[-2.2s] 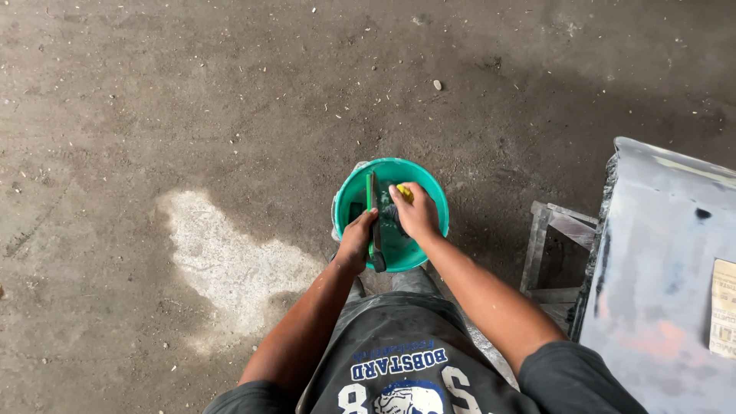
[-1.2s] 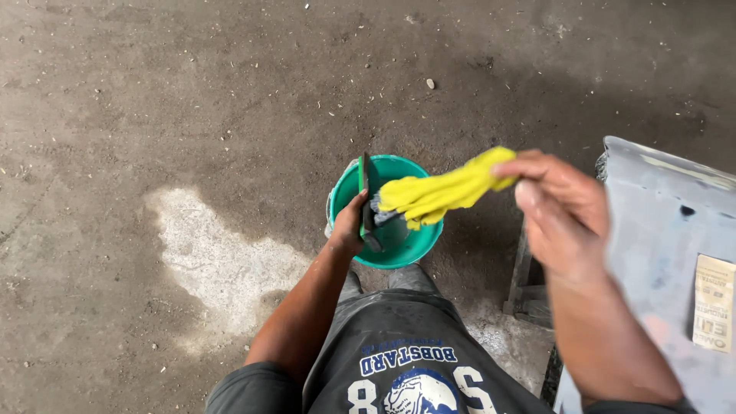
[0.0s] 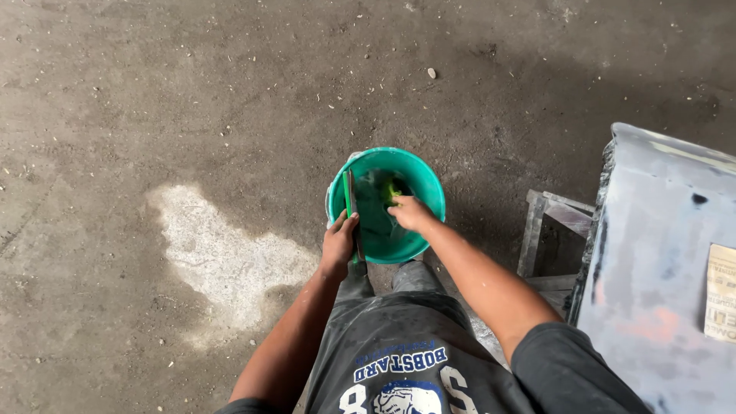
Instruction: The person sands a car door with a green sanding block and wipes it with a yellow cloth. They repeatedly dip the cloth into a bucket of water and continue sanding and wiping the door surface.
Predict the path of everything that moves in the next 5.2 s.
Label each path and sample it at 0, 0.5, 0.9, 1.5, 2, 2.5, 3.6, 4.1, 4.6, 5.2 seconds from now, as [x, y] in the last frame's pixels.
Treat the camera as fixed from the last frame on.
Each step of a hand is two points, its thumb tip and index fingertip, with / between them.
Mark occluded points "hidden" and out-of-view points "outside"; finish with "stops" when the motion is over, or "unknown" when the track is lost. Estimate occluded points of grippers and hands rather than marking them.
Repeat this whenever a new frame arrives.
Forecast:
green sanding block: [352, 216] [352, 214] [399, 162] [649, 269] [589, 275] [618, 272] [700, 330] [700, 329] [706, 336] [688, 343]
yellow cloth: [394, 191] [412, 184] [542, 139] [670, 325] [651, 322] [683, 345] outside outside outside outside
left hand: [355, 215]/[355, 208] [353, 208]/[355, 203] [400, 162]/[413, 157] [648, 293]/[644, 255] [571, 293]/[595, 269] [596, 283]/[622, 266] [674, 335]/[707, 326] [677, 335]/[712, 327] [678, 340]/[712, 333] [662, 345]/[697, 339]
right hand: [389, 209]/[393, 198] [425, 181]/[422, 179] [710, 123]/[705, 125] [654, 307]/[653, 315] [609, 307]/[639, 299] [647, 320]/[678, 323] [704, 391]/[728, 412] [705, 388]/[729, 409] [704, 382]/[728, 403] [703, 378]/[727, 394]

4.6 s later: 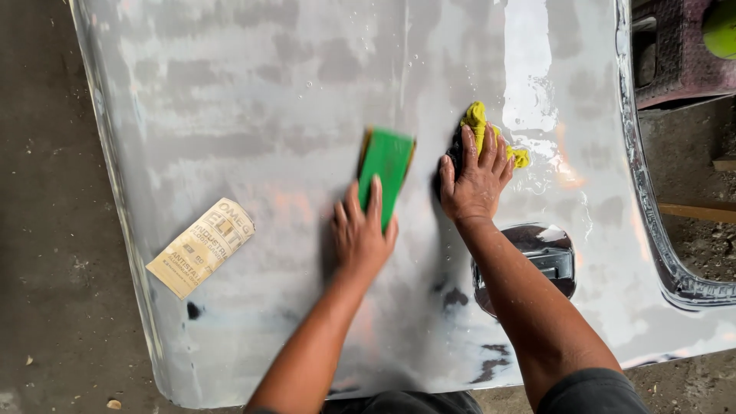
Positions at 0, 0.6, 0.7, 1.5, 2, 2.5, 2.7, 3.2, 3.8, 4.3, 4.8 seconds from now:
green sanding block: [382, 182] [394, 207] [394, 198] [354, 84] [389, 115] [382, 149] [321, 69] [274, 99] [405, 148] [434, 104] [434, 62]
yellow cloth: [488, 138] [481, 145] [483, 143] [484, 152] [479, 153] [478, 151] [480, 153] [481, 150] [481, 150] stops
left hand: [394, 218]/[375, 180] [402, 242]/[387, 204] [399, 233]/[385, 194] [372, 114]/[347, 74] [396, 153]/[384, 109] [384, 189]/[375, 144] [352, 105]/[325, 65] [310, 125]/[275, 96] [409, 186]/[398, 142] [436, 145]/[427, 98] [439, 106]/[427, 57]
right hand: [444, 162]/[466, 128] [438, 171]/[455, 138] [441, 172]/[459, 140] [440, 175]/[459, 142] [440, 177]/[458, 146] [439, 177]/[457, 146] [441, 179]/[458, 147] [441, 178]/[459, 146] [446, 174]/[462, 143] [455, 167]/[472, 142] [454, 166]/[474, 140]

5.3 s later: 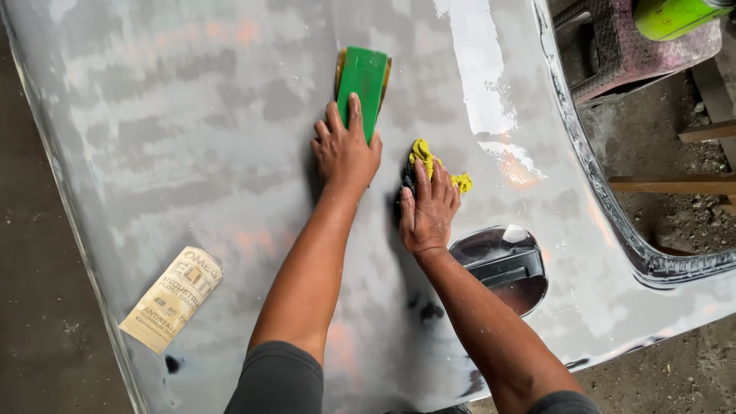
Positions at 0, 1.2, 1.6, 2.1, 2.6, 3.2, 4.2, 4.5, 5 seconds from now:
green sanding block: [360, 99] [234, 181] [274, 253] [301, 290] [344, 285] [341, 346] [478, 357] [476, 361] [545, 351]
yellow cloth: [435, 168] [440, 177] [467, 167] [397, 311] [552, 209] [597, 229] [605, 327] [653, 317] [713, 302]
left hand: [375, 135]/[350, 95] [270, 199]/[230, 181] [312, 280]/[282, 249] [327, 312]/[296, 288] [371, 305]/[337, 286] [380, 341]/[341, 340] [488, 384]/[470, 360] [500, 372]/[471, 363] [570, 362]/[545, 353]
right hand: [406, 190]/[420, 160] [408, 198]/[421, 167] [428, 194]/[439, 160] [410, 349]/[388, 322] [532, 237]/[541, 202] [573, 254]/[585, 223] [593, 358]/[592, 326] [635, 345]/[642, 315] [699, 332]/[702, 304]

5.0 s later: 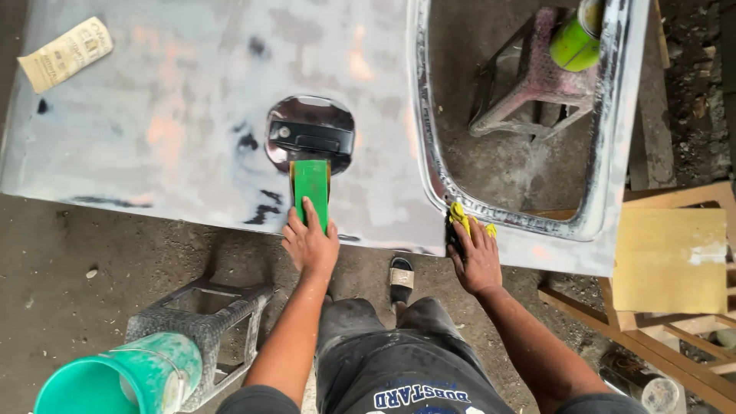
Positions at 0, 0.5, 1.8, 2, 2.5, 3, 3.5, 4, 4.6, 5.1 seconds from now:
green sanding block: [311, 199] [360, 190] [411, 200] [445, 241] [458, 240] [468, 239] [324, 235] [265, 322] outside outside
yellow cloth: [466, 223] [523, 227] [524, 226] [523, 224] [522, 223] [524, 224] [531, 227] [365, 196] [166, 358] [159, 366]
left hand: [332, 225]/[308, 198] [376, 215]/[355, 186] [419, 229]/[407, 196] [433, 267]/[438, 232] [449, 268]/[453, 234] [455, 262]/[449, 228] [342, 256]/[315, 233] [287, 331]/[253, 318] outside outside
right hand: [450, 249]/[458, 223] [509, 247]/[521, 223] [510, 248]/[524, 223] [509, 247]/[523, 222] [508, 246]/[522, 221] [508, 244]/[523, 221] [505, 239]/[526, 220] [349, 234]/[341, 210] [125, 406]/[111, 383] outside

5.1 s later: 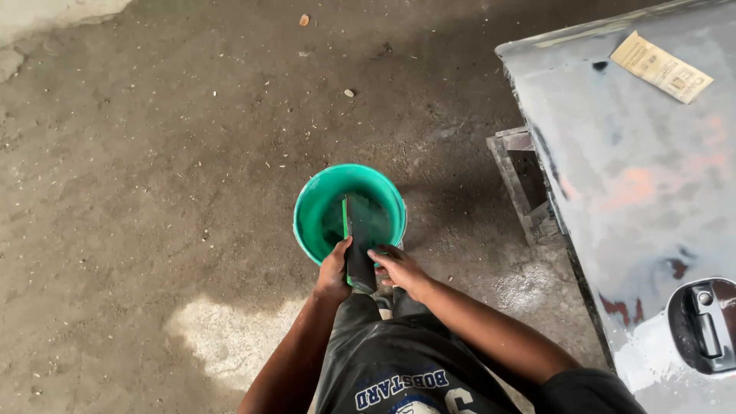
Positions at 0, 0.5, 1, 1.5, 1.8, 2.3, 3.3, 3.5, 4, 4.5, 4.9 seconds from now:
green sanding block: [358, 241] [361, 223] [383, 212] [392, 200] [393, 201] [382, 211] [375, 205] [366, 208] [376, 215] [358, 211] [362, 207]
yellow cloth: [387, 192] [363, 182] [363, 182] [372, 182] [372, 182] [371, 183] [373, 186] [367, 179] [371, 192] [365, 175] [367, 185]
left hand: [350, 236]/[363, 238] [342, 221]/[345, 226] [367, 199]/[372, 179] [371, 204]/[382, 188] [381, 195]/[383, 185] [370, 194]/[373, 186] [382, 193]/[377, 185] [374, 174]/[366, 171] [374, 189]/[374, 188] [370, 173]/[364, 170] [377, 187]/[372, 185]
right hand: [373, 253]/[376, 248] [355, 225]/[378, 221] [376, 219]/[408, 207] [385, 211]/[412, 195] [386, 211]/[412, 196] [376, 214]/[392, 219] [375, 200]/[389, 195] [364, 208]/[378, 202] [374, 210]/[389, 207] [358, 206]/[369, 200] [368, 200]/[376, 196]

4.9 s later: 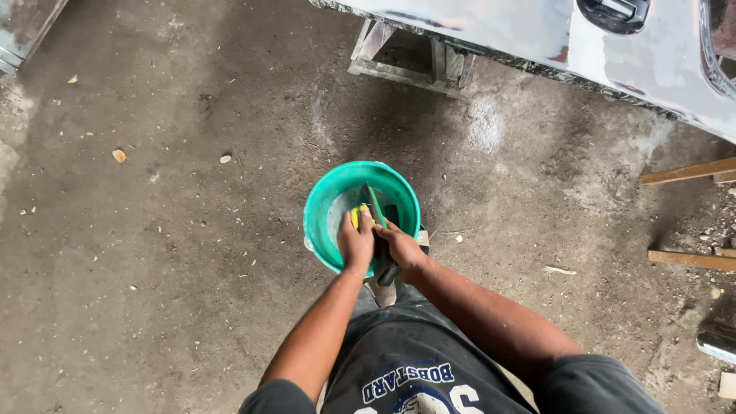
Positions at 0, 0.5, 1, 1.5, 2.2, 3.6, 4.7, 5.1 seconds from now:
green sanding block: [378, 233] [390, 219] [381, 216] [378, 211] [383, 211] [379, 211] [415, 143] [497, 85]
yellow cloth: [360, 216] [358, 203] [350, 203] [349, 205] [348, 207] [369, 211] [399, 130] [479, 64]
left hand: [368, 209]/[360, 212] [354, 198]/[352, 199] [361, 203]/[348, 201] [351, 219]/[346, 199] [350, 216]/[345, 211] [376, 209]/[370, 203] [407, 125]/[397, 123] [485, 55]/[479, 59]
right hand: [379, 224]/[374, 214] [389, 213]/[391, 205] [380, 211]/[379, 204] [380, 205]/[379, 201] [384, 202]/[386, 199] [381, 206]/[378, 196] [420, 140]/[411, 131] [502, 76]/[493, 72]

